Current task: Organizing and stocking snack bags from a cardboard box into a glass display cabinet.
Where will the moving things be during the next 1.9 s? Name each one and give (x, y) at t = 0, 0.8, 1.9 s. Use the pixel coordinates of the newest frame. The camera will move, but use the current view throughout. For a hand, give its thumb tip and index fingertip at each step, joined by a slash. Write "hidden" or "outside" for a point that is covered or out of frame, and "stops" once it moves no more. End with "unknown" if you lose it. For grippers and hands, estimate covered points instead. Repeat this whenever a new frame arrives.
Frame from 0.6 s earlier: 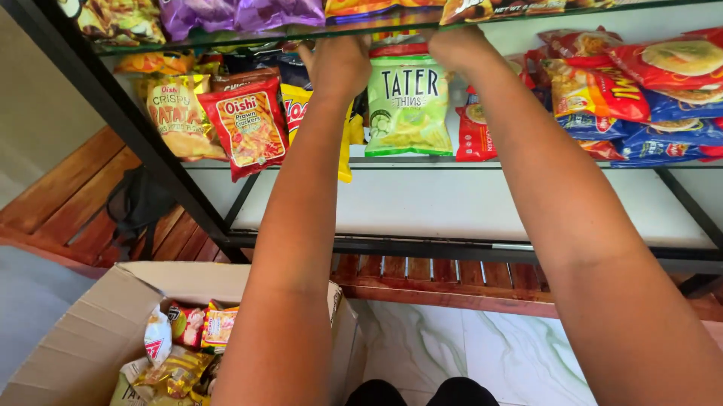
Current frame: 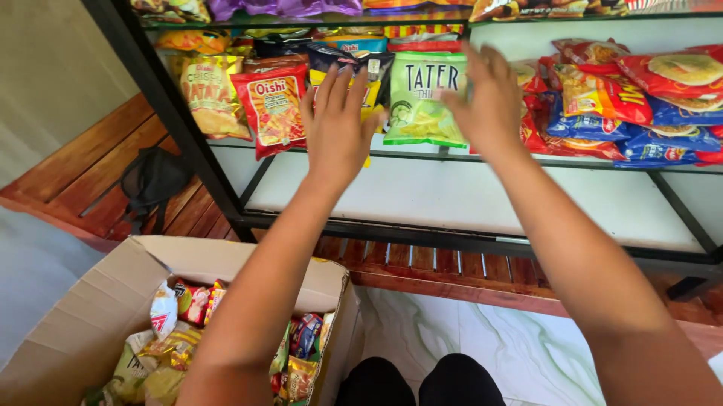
yellow Loaded snack bag: (348, 111) (329, 111) hidden
left hand: (382, 114)/(362, 71) (354, 149)/(334, 109) (306, 228)/(292, 222)
right hand: (441, 94)/(465, 43) (422, 138)/(444, 90) unknown

